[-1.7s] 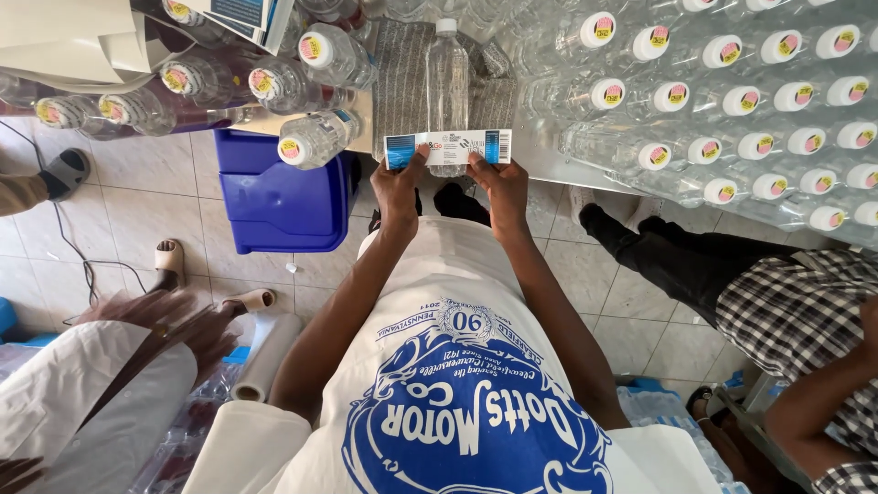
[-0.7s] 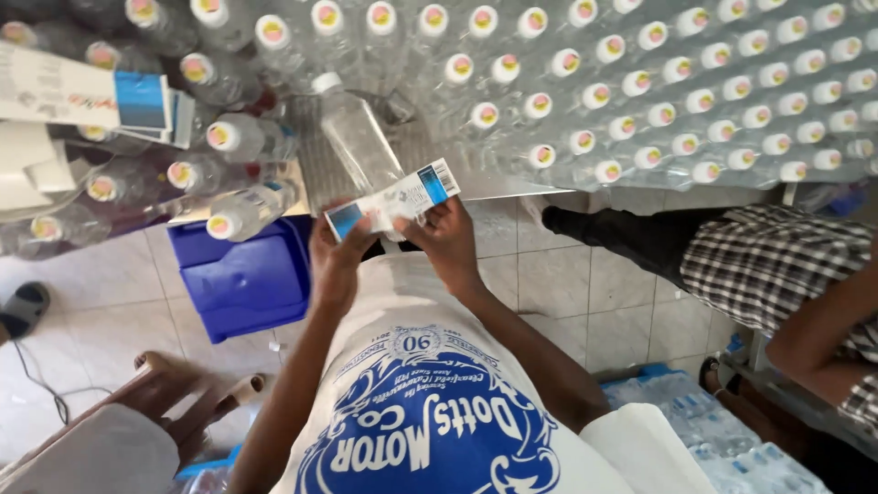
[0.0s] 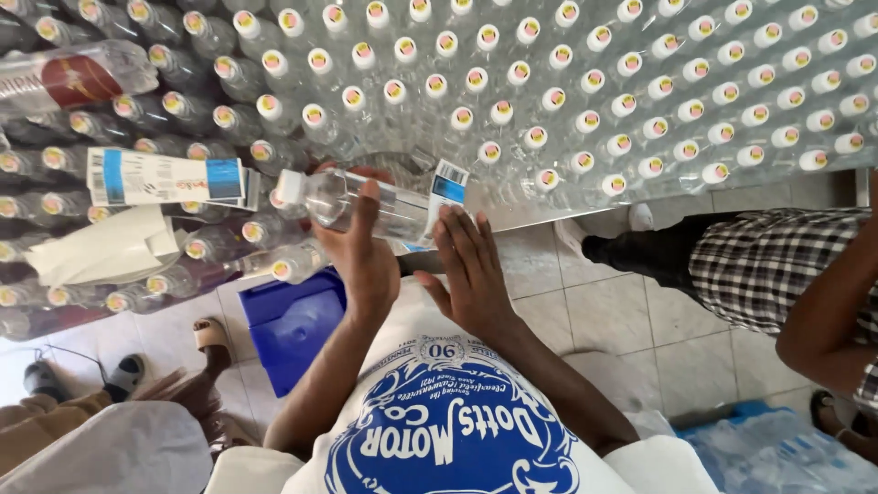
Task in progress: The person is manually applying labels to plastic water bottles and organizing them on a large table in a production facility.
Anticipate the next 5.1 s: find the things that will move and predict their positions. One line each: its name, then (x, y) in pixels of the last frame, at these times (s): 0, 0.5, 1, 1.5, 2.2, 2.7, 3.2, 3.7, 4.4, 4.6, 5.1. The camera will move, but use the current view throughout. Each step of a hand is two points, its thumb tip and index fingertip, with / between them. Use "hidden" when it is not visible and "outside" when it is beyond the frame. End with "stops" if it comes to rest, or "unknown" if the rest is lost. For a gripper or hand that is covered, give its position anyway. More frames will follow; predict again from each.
clear water bottle with white cap: (368, 206) (380, 219) (494, 155) (429, 206) outside outside outside hidden hidden hidden hidden
blue and white bottle label: (439, 206) (420, 258) (379, 173) (344, 244) outside hidden hidden hidden hidden hidden hidden
clear water bottle with white cap: hidden hidden hidden hidden hidden hidden outside outside (391, 220) (395, 214) (377, 205)
left hand: (377, 178)/(329, 165) (389, 196)/(343, 159) (416, 249)/(389, 216) (377, 237)/(344, 202) (328, 266)/(330, 233) (288, 294)/(300, 269) (267, 290)/(283, 274) (275, 292)/(294, 278) (243, 279)/(250, 265) (229, 274)/(231, 260) (209, 205)/(203, 180)
right hand: (413, 275)/(435, 224) (432, 261)/(417, 223) (447, 171)/(490, 125) (377, 274)/(389, 165) outside (277, 21)/outside outside outside (375, 174)/(399, 181) (370, 161)/(397, 151) (410, 210)/(421, 182)

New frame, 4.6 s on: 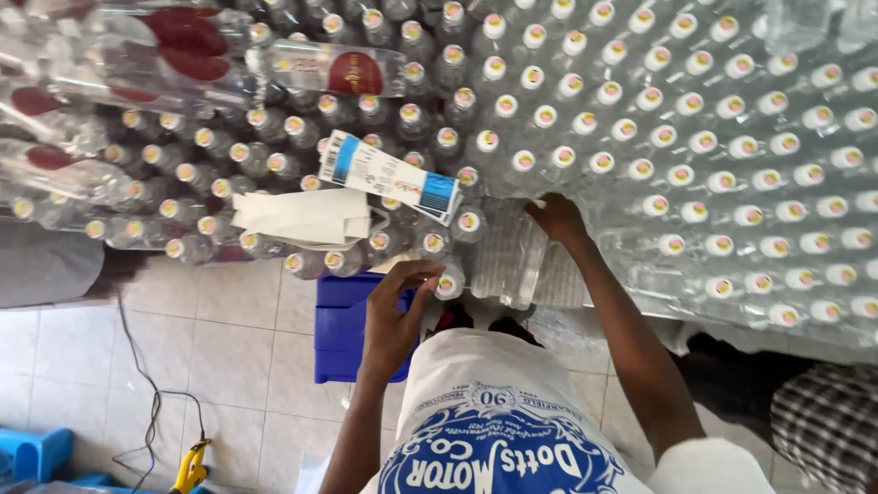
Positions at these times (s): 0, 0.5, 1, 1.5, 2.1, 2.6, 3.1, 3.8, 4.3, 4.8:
blue and white bottle label: (391, 177) (391, 177) (391, 177) (390, 182) (506, 235) (599, 290) (614, 305) (607, 273) (587, 283) (580, 240)
white label backing strip: hidden hidden hidden hidden hidden hidden hidden (619, 323) (494, 264) (399, 219)
left hand: (434, 280)/(439, 268) (414, 208)/(426, 187) (411, 215)/(419, 198) (387, 206)/(386, 194) (464, 233)/(465, 217) (602, 288)/(599, 273) (611, 300)/(617, 281) (595, 281)/(584, 252) (574, 298)/(589, 279) (322, 222)/(332, 215)
right hand: (518, 203)/(539, 201) (545, 261)/(564, 239) (549, 231)/(556, 239) (549, 237)/(550, 221) (583, 247)/(585, 230) (589, 296)/(607, 262) (643, 284)/(640, 274) (671, 278)/(667, 273) (591, 307)/(596, 298) (659, 278)/(667, 275)

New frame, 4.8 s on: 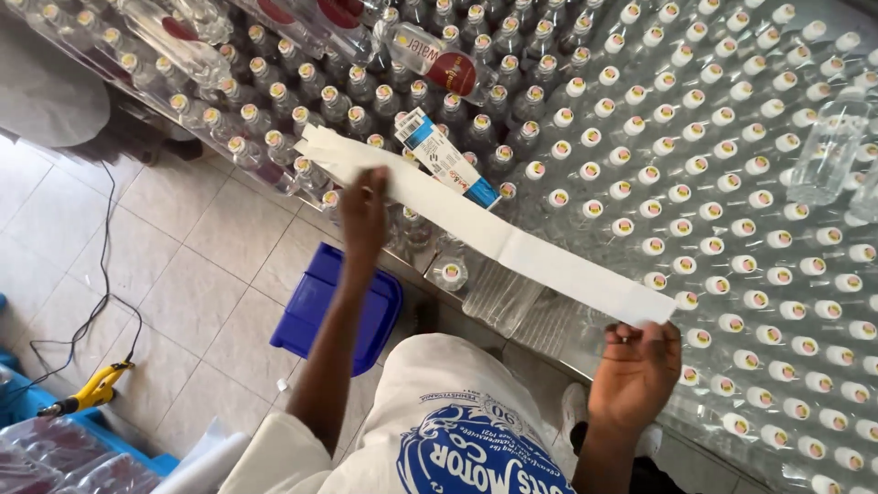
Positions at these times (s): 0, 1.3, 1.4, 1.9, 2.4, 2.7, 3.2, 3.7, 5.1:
clear water bottle with white cap: (519, 302) (519, 302) (519, 302) (519, 302) (519, 302) (519, 302) (519, 302) (566, 296) (661, 366)
blue and white bottle label: (590, 281) (542, 306) (534, 309) (521, 313) (517, 314) (517, 314) (514, 316) (553, 330) (607, 308)
white label backing strip: (439, 206) (369, 163) (369, 163) (369, 163) (369, 163) (369, 163) (369, 163) (369, 163) hidden
left hand: (381, 173)/(388, 174) (518, 301)/(513, 298) (510, 301)/(505, 301) (513, 298)/(507, 299) (511, 302)/(502, 301) (510, 301)/(502, 300) (509, 305)/(499, 304) (546, 330)/(533, 322) (716, 448)/(741, 327)
right hand: (650, 331)/(658, 331) (563, 330)/(550, 325) (553, 323)/(548, 324) (531, 323)/(532, 325) (529, 324)/(530, 326) (528, 325)/(529, 326) (525, 322)/(526, 324) (554, 344)/(575, 338) (623, 364)/(694, 342)

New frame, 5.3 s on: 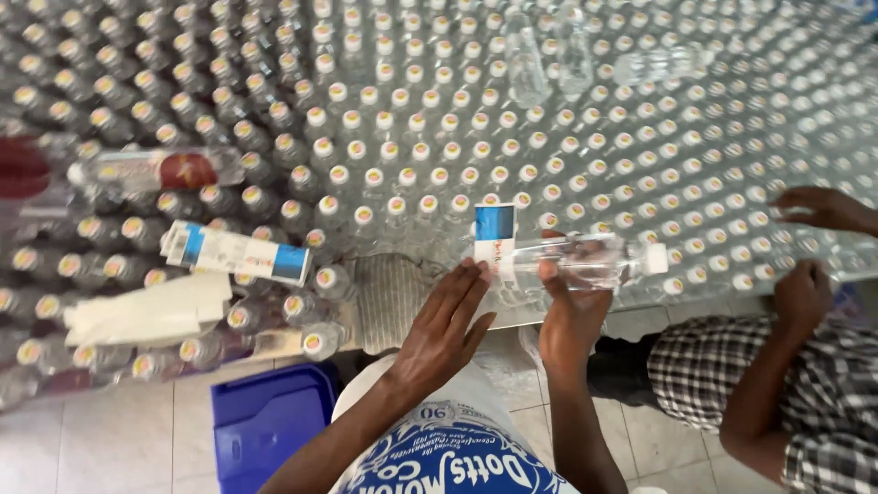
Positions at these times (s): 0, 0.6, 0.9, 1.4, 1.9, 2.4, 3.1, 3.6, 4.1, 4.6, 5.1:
clear water bottle with white cap: (573, 262) (474, 314) (455, 186) (355, 29) (357, 76) hidden hidden hidden hidden hidden hidden
blue and white bottle label: (494, 247) (425, 334) (395, 234) (349, 53) hidden hidden hidden hidden hidden hidden hidden
clear water bottle with white cap: hidden hidden hidden hidden hidden (343, 6) (370, 284) (406, 302) (421, 284) stops
blue and white bottle label: hidden hidden hidden hidden hidden (242, 250) (242, 250) (242, 250) (250, 254) (360, 347) (448, 299)
left hand: (494, 307)/(489, 272) (454, 353)/(443, 301) (423, 317)/(403, 282) (415, 289)/(410, 276) (399, 302)/(395, 287) (357, 330)/(358, 315) (232, 287)/(240, 266) (269, 283)/(280, 272) (266, 277)/(272, 273) (341, 330)/(324, 339) (421, 296)/(424, 302)
right hand: (527, 263)/(575, 236) (457, 346)/(496, 271) (477, 212)/(488, 134) (336, 35)/outside (340, 89)/(348, 67) (335, 11)/(354, 2) (404, 259)/(415, 252) (402, 253)/(413, 249) (422, 286)/(434, 284) (431, 282)/(435, 283) (464, 303)/(470, 281)

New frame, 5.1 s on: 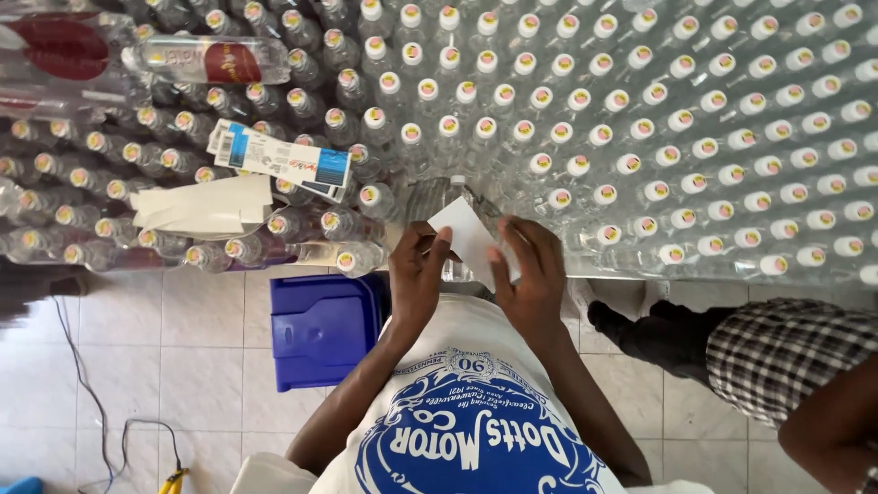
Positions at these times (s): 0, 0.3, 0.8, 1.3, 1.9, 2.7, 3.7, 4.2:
blue and white bottle label: (473, 239) (500, 245) (506, 270) (491, 245) (506, 237) (539, 230) (470, 238) (462, 259)
white label backing strip: hidden hidden hidden (478, 275) (359, 241) (217, 200) stops
left hand: (444, 232)/(448, 238) (475, 242)/(473, 235) (495, 257)/(496, 242) (483, 232)/(469, 199) (501, 262)/(498, 236) (135, 207)/(151, 213) (450, 249)/(449, 255) (451, 259)/(446, 258)
right hand: (490, 247)/(500, 223) (481, 259)/(507, 217) (514, 249)/(518, 242) (538, 248)/(534, 235) (503, 247)/(508, 241) (598, 236)/(596, 245) (485, 275)/(473, 268) (478, 261)/(478, 271)

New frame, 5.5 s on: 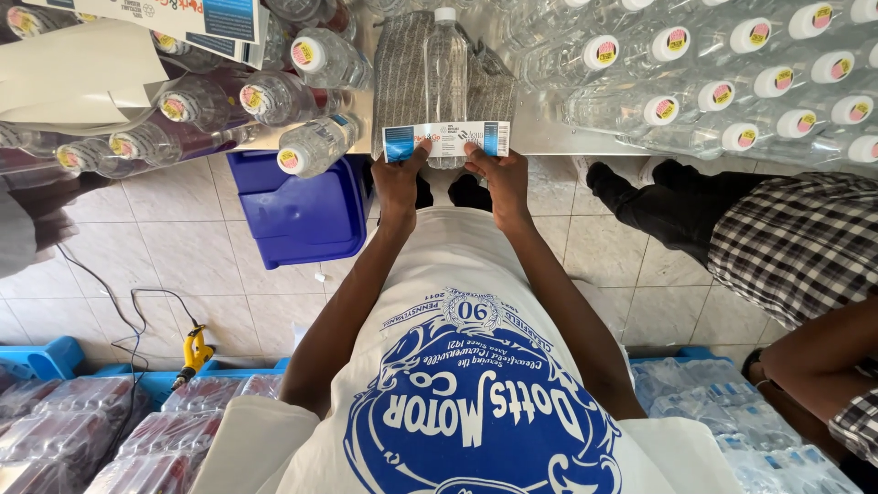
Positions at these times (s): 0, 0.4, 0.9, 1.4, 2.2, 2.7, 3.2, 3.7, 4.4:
clear water bottle with white cap: (444, 85) (444, 85) (452, 86) (412, 88) (396, 128) (622, 140) (532, 83) outside outside
blue and white bottle label: (446, 141) (446, 142) (458, 139) (496, 154) (422, 209) (430, 109) (412, 132) outside hidden
left hand: (436, 135)/(425, 147) (434, 137)/(422, 151) (449, 141)/(436, 145) (399, 66)/(405, 18) (393, 141)/(354, 54) (450, 243)/(418, 202) (457, 145)/(424, 45) (468, 99)/outside (372, 125)/(365, 91)
right hand: (464, 144)/(469, 148) (462, 145)/(468, 149) (466, 147)/(497, 121) (491, 185)/(580, 89) (430, 219)/(435, 129) (514, 147)/(655, 84) (453, 184)/(507, 15) unknown

